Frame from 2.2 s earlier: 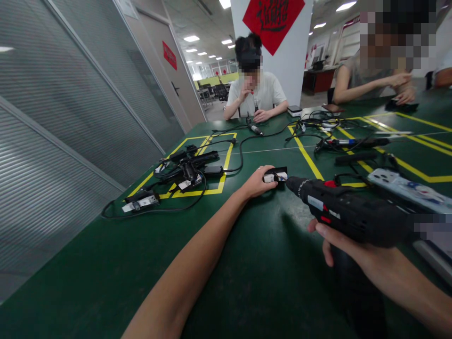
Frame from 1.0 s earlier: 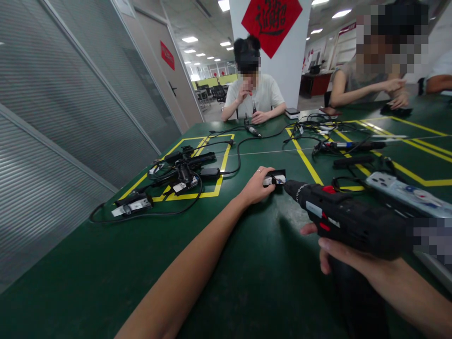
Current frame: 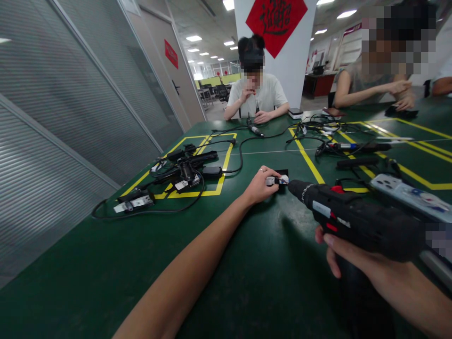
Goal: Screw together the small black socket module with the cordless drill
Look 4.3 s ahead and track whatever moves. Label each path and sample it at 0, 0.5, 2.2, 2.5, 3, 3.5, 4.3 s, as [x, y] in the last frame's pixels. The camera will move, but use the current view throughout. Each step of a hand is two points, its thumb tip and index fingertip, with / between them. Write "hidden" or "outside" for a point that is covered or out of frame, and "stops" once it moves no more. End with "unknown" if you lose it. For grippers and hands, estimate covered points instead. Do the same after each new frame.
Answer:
right hand: [327, 232]/[325, 252] [326, 231]/[320, 240] unknown

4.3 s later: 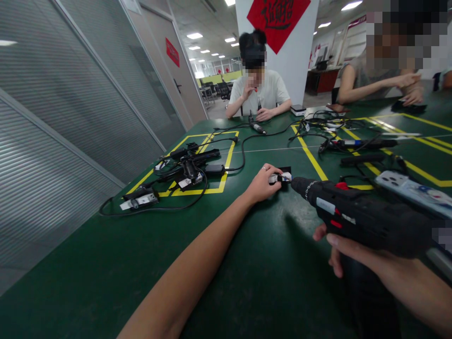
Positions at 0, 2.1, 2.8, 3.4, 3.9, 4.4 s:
right hand: [329, 232]/[325, 242] [324, 232]/[314, 224] [325, 229]/[338, 251] unknown

